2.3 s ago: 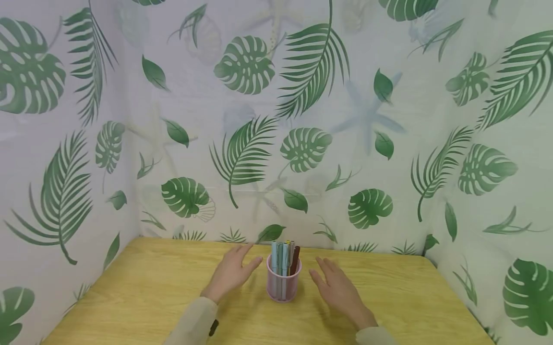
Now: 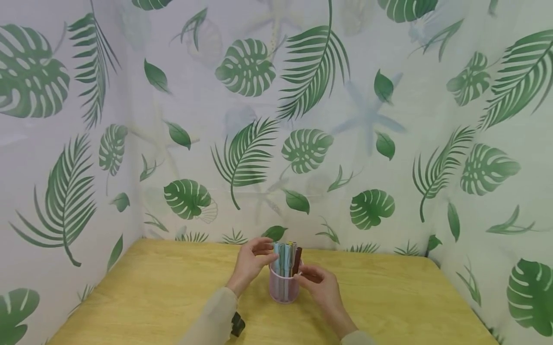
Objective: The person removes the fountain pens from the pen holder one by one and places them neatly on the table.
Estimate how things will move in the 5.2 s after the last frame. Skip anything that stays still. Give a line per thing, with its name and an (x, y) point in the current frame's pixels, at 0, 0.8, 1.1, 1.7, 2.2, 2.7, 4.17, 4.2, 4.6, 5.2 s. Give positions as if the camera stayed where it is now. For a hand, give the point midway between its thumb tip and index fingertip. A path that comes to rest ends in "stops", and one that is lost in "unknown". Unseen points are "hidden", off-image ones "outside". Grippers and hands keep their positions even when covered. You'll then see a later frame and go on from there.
light blue fountain pen: (277, 269) (277, 269) (278, 270) (277, 269) (276, 264) (273, 254) (262, 241) (262, 241) (257, 248) (250, 259)
left hand: (283, 241) (287, 241) (286, 243) (286, 242) (285, 235) (279, 225) (266, 214) (266, 214) (263, 220) (260, 228)

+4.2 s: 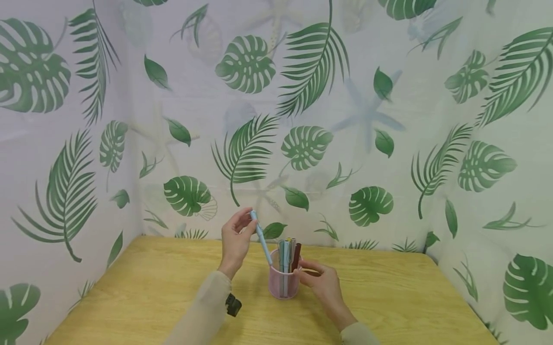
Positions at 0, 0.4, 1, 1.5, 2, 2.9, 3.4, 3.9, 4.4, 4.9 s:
light blue fountain pen: (262, 238) (257, 244) (250, 255) (248, 264) (248, 266) (246, 278) (243, 281) stops
left hand: (266, 211) (263, 216) (259, 225) (260, 233) (261, 236) (260, 247) (258, 253) (257, 255) stops

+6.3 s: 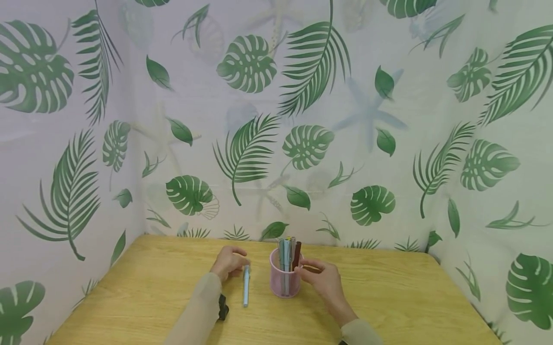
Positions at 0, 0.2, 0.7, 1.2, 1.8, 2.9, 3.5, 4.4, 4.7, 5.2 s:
gray-green fountain pen: (282, 265) (282, 265) (282, 265) (282, 265) (282, 265) (282, 265) (282, 266) (282, 266) (280, 263) (279, 254)
left hand: (259, 251) (260, 250) (269, 244) (279, 237) (286, 236) (290, 236) (288, 236) (287, 237) (286, 233) (285, 226)

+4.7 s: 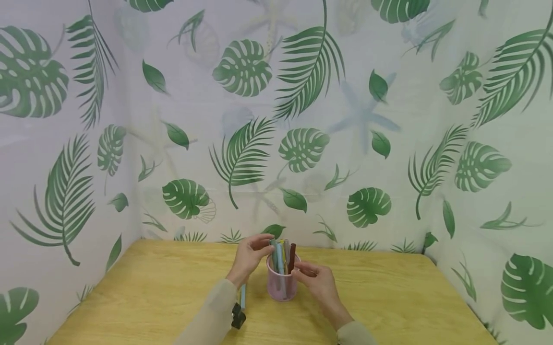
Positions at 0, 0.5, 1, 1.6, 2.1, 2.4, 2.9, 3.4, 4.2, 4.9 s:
gray-green fountain pen: (276, 265) (275, 257) (274, 256) (273, 255) (271, 250) (270, 247) (267, 239) (266, 238) (260, 243) (255, 252)
left hand: (282, 236) (282, 229) (281, 228) (281, 226) (277, 221) (277, 219) (274, 211) (271, 210) (267, 215) (263, 223)

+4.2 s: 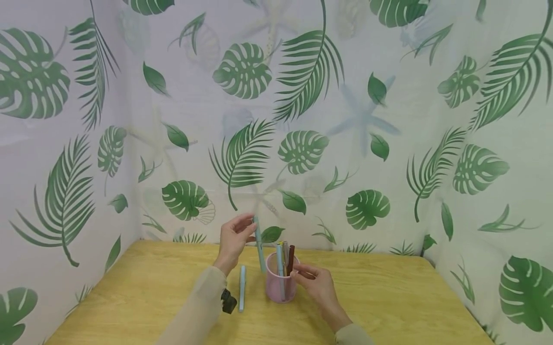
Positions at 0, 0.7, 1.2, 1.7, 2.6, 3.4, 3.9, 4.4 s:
gray-green fountain pen: (259, 244) (254, 253) (249, 257) (244, 265) (237, 271) (232, 283) (232, 287) (232, 288)
left hand: (266, 216) (262, 224) (259, 228) (255, 235) (251, 241) (247, 253) (247, 258) (248, 260)

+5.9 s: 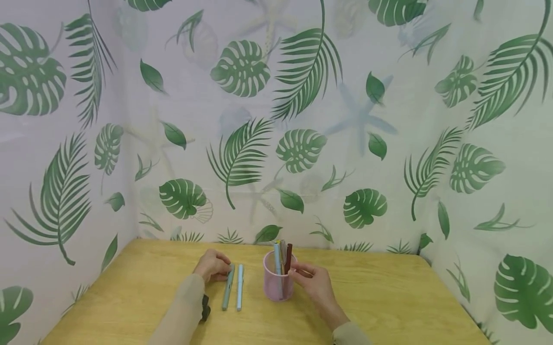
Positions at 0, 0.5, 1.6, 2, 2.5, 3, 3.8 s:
left hand: (243, 259) (243, 258) (247, 246) (252, 244) (258, 241) (269, 240) (282, 237)

